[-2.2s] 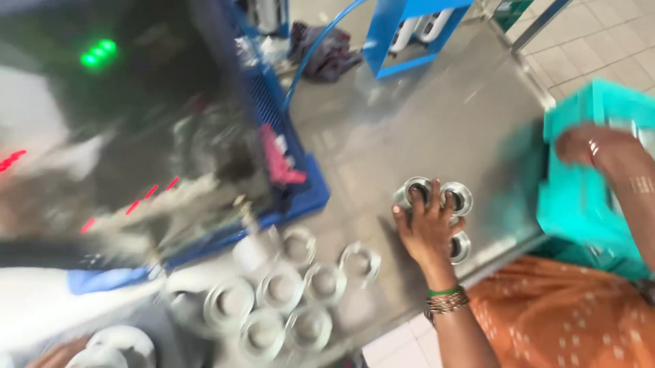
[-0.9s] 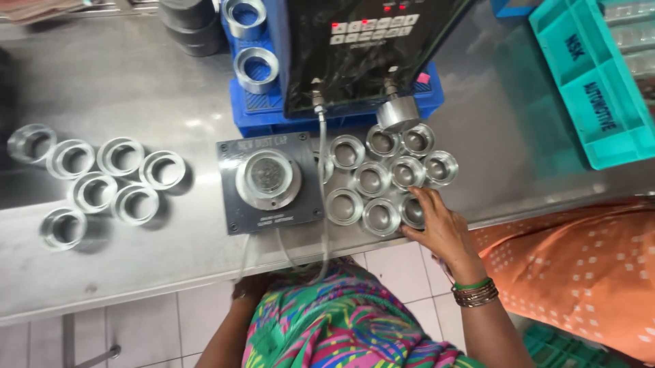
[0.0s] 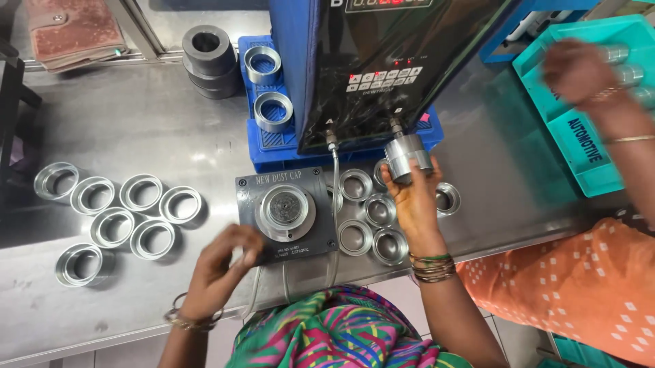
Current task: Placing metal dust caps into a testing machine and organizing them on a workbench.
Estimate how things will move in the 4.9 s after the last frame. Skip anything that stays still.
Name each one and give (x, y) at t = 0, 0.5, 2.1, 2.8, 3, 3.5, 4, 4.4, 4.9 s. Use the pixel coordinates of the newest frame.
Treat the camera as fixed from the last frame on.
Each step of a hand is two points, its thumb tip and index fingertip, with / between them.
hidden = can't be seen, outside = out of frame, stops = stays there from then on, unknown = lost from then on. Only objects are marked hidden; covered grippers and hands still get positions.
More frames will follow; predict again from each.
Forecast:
metal dust cap: (285, 209) (284, 208) (287, 204) (249, 205) (203, 253) (203, 251) (147, 250) (133, 246) (133, 246)
metal dust cap: (408, 167) (405, 162) (409, 167) (317, 211) (299, 221) (293, 218) stops
metal dust cap: (390, 245) (390, 245) (390, 245) (390, 245) (390, 245) (397, 251) (422, 180) (415, 174) (419, 192)
metal dust cap: (180, 205) (180, 205) (180, 205) (180, 205) (180, 205) (182, 216) (119, 221) (115, 212) (115, 212)
metal dust cap: (152, 239) (152, 239) (152, 239) (152, 239) (152, 239) (150, 248) (89, 261) stops
left hand: (254, 256)/(256, 252) (296, 216)/(279, 194) (320, 214)/(292, 189) (289, 217)/(253, 173) (244, 253)/(210, 227) (226, 251)/(204, 227) (175, 245)/(159, 232) (217, 231)/(205, 215) (318, 241)/(290, 198)
right hand: (409, 163)/(422, 154) (423, 153)/(404, 149) (439, 158)/(389, 158) (306, 229)/(314, 182) (288, 242)/(293, 192) (384, 266)/(400, 232) (408, 190)/(438, 176) (433, 168)/(406, 163) (437, 183)/(423, 178)

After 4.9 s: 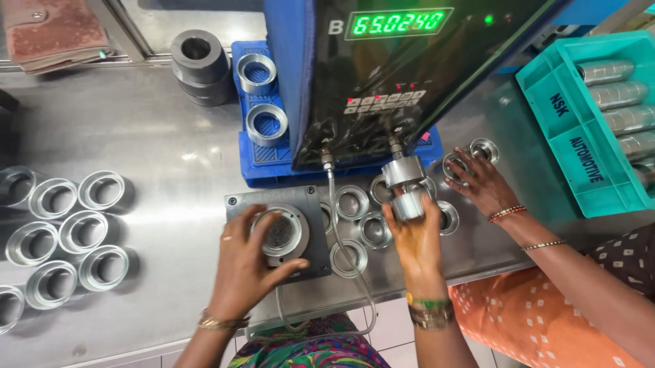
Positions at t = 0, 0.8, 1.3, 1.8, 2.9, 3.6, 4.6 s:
metal dust cap: (276, 231) (172, 242) (142, 225) (142, 225) (142, 225) (129, 225) (86, 228)
metal dust cap: (409, 203) (298, 222) (283, 221) (272, 224) (278, 217) (187, 219) (128, 202)
metal dust cap: (348, 258) (348, 258) (375, 260) (406, 185) (347, 227) (272, 227) (275, 226)
metal dust cap: (403, 224) (403, 224) (403, 224) (403, 224) (403, 224) (403, 224) (413, 190)
left hand: (302, 258)/(275, 213) (198, 245)/(170, 222) (270, 223)/(261, 202) (265, 224)/(259, 203) (307, 232)/(272, 189) (217, 223)/(186, 201) (251, 208)/(250, 192)
right hand: (428, 198)/(414, 191) (368, 223)/(373, 209) (365, 279)/(367, 242) (392, 193)/(423, 180) (347, 234)/(372, 196) (264, 247)/(270, 195) (399, 203)/(433, 190)

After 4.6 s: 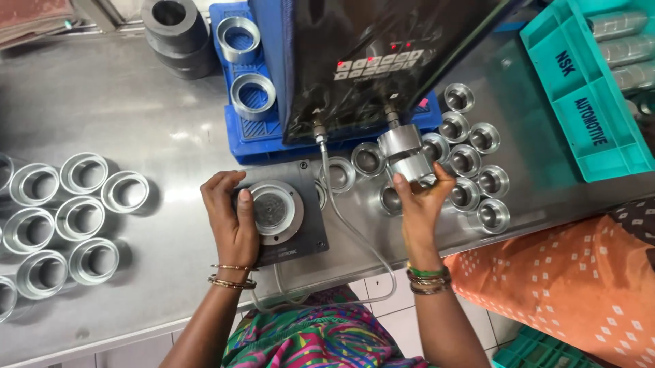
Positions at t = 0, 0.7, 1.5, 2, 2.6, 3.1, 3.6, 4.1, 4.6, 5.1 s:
metal dust cap: (269, 209) (270, 213) (179, 195) (151, 220) (112, 228) stops
metal dust cap: (411, 167) (400, 158) (281, 207) (288, 202) (274, 208) (271, 208) (272, 206) (219, 183) (169, 211) (156, 209)
metal dust cap: (394, 197) hidden hidden (361, 200) (390, 198) (407, 157) (408, 155) (298, 207) (292, 201) (291, 196)
left hand: (244, 191)/(242, 174) (244, 194)/(242, 179) (227, 202)/(178, 170) (180, 219)/(155, 196) (246, 201)/(238, 187) (257, 197)/(250, 184) (275, 208)/(254, 180) (255, 197)/(209, 161) (203, 209)/(170, 189) (305, 216)/(287, 171)
right hand: (397, 180)/(432, 165) (396, 164)/(414, 142) (266, 234)/(269, 178) (346, 220)/(342, 206) (378, 212)/(392, 182) (405, 161)/(428, 145) (394, 162)/(424, 140) (283, 228)/(297, 176) (372, 199)/(384, 188) (375, 224)/(391, 203)

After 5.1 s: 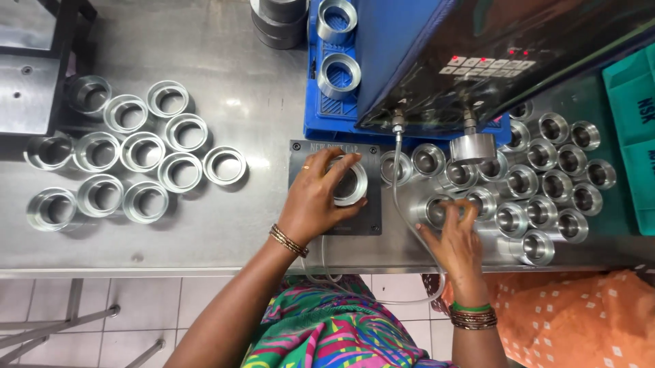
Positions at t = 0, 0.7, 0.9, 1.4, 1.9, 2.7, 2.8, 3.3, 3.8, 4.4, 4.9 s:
metal dust cap: (142, 151) (142, 151) (142, 151) (142, 151) (142, 151) (142, 151) (142, 151) (122, 166) (63, 175) stops
metal dust cap: (186, 133) (186, 133) (186, 133) (186, 133) (186, 133) (186, 133) (186, 133) (177, 144) (107, 149) (107, 160) (107, 160)
metal dust cap: (180, 172) (180, 172) (180, 172) (180, 172) (180, 172) (180, 172) (180, 172) (170, 182) (91, 190) (95, 199) (98, 207)
metal dust cap: (224, 166) (224, 166) (224, 166) (224, 166) (224, 166) (224, 166) (224, 166) (220, 178) (145, 173) (137, 189) (137, 189)
metal dust cap: (345, 181) (344, 181) (343, 184) (340, 181) (345, 183) (343, 187) (342, 189) (342, 189) (342, 189) (326, 192) (329, 188)
metal dust cap: (440, 212) (435, 210) (438, 207) (433, 208) (433, 208) (433, 208) (434, 209) (436, 212) (465, 193) (471, 165) (475, 159)
left hand: (362, 201)/(358, 155) (362, 201)/(354, 154) (360, 204)/(353, 158) (334, 173)/(324, 163) (343, 175)/(333, 166) (321, 160)/(317, 156) (282, 147)/(271, 134) (208, 179)/(182, 158) (184, 170)/(170, 151) (326, 185)/(326, 175) (342, 197)/(330, 166)
right hand: (418, 227)/(437, 210) (412, 216)/(444, 191) (422, 199)/(445, 183) (344, 177)/(348, 171) (349, 180)/(349, 176) (359, 172)/(361, 166) (390, 179)/(395, 173) (424, 215)/(450, 192) (453, 200)/(483, 185) (458, 176)/(491, 170) (449, 162)/(490, 142)

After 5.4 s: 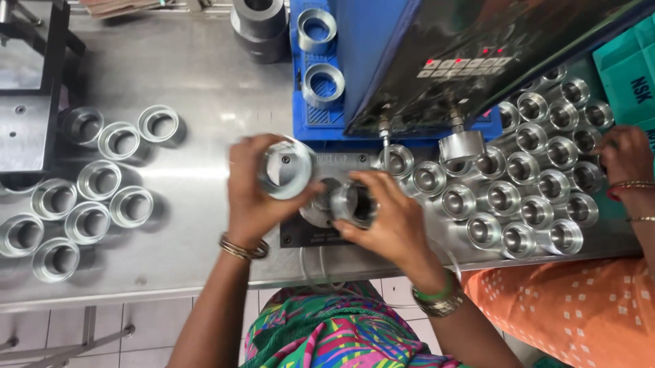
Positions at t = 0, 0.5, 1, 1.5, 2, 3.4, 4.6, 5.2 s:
metal dust cap: (286, 169) (190, 190) (165, 171) stops
metal dust cap: (353, 202) (322, 198) (322, 198) (322, 198) (322, 198) (321, 193) (320, 183) (301, 182)
metal dust cap: (484, 230) (484, 230) (484, 230) (474, 234) (459, 245) (448, 156) (442, 156) (375, 180)
left hand: (319, 187)/(282, 144) (232, 200)/(209, 181) (345, 308)/(349, 294) (269, 279)/(268, 276) (314, 306)/(330, 293) (305, 186)/(300, 175) (341, 203)/(302, 163) (336, 197)/(300, 147)
right hand: (342, 218)/(364, 169) (371, 210)/(389, 178) (399, 287)/(397, 280) (441, 245)/(448, 234) (435, 246)/(466, 217) (424, 160)/(467, 132) (476, 150)/(434, 141) (355, 200)/(375, 152)

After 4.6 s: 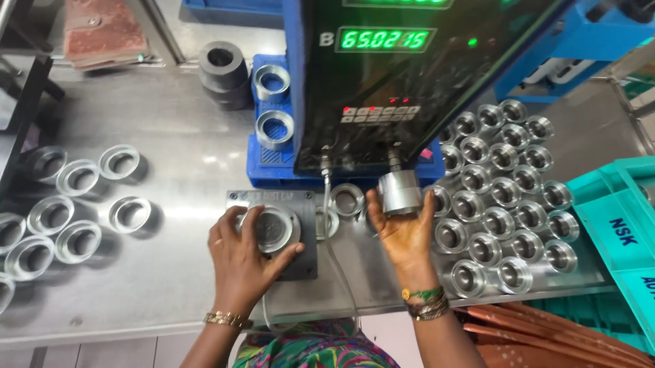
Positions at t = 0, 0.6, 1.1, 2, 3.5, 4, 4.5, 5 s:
metal dust cap: (269, 228) (245, 227) (136, 268) (105, 264) stops
metal dust cap: (400, 198) (337, 221) (291, 232) (274, 228) (179, 241) (142, 239) stops
metal dust cap: hidden hidden (378, 224) (407, 194) (270, 234) stops
metal dust cap: hidden hidden hidden hidden hidden (357, 249) (405, 203) (402, 199)
left hand: (298, 245)/(261, 208) (288, 240)/(253, 194) (180, 263)/(152, 247) (265, 222)/(263, 209) (207, 243)/(175, 224) (249, 220)/(226, 201) (251, 215)/(242, 201) (254, 215)/(247, 202)
right hand: (426, 193)/(391, 184) (309, 243)/(327, 198) (359, 228)/(370, 212) (405, 198)/(430, 189) (257, 254)/(264, 207) (352, 267)/(360, 233) (391, 209)/(424, 197) (423, 194)/(408, 185)

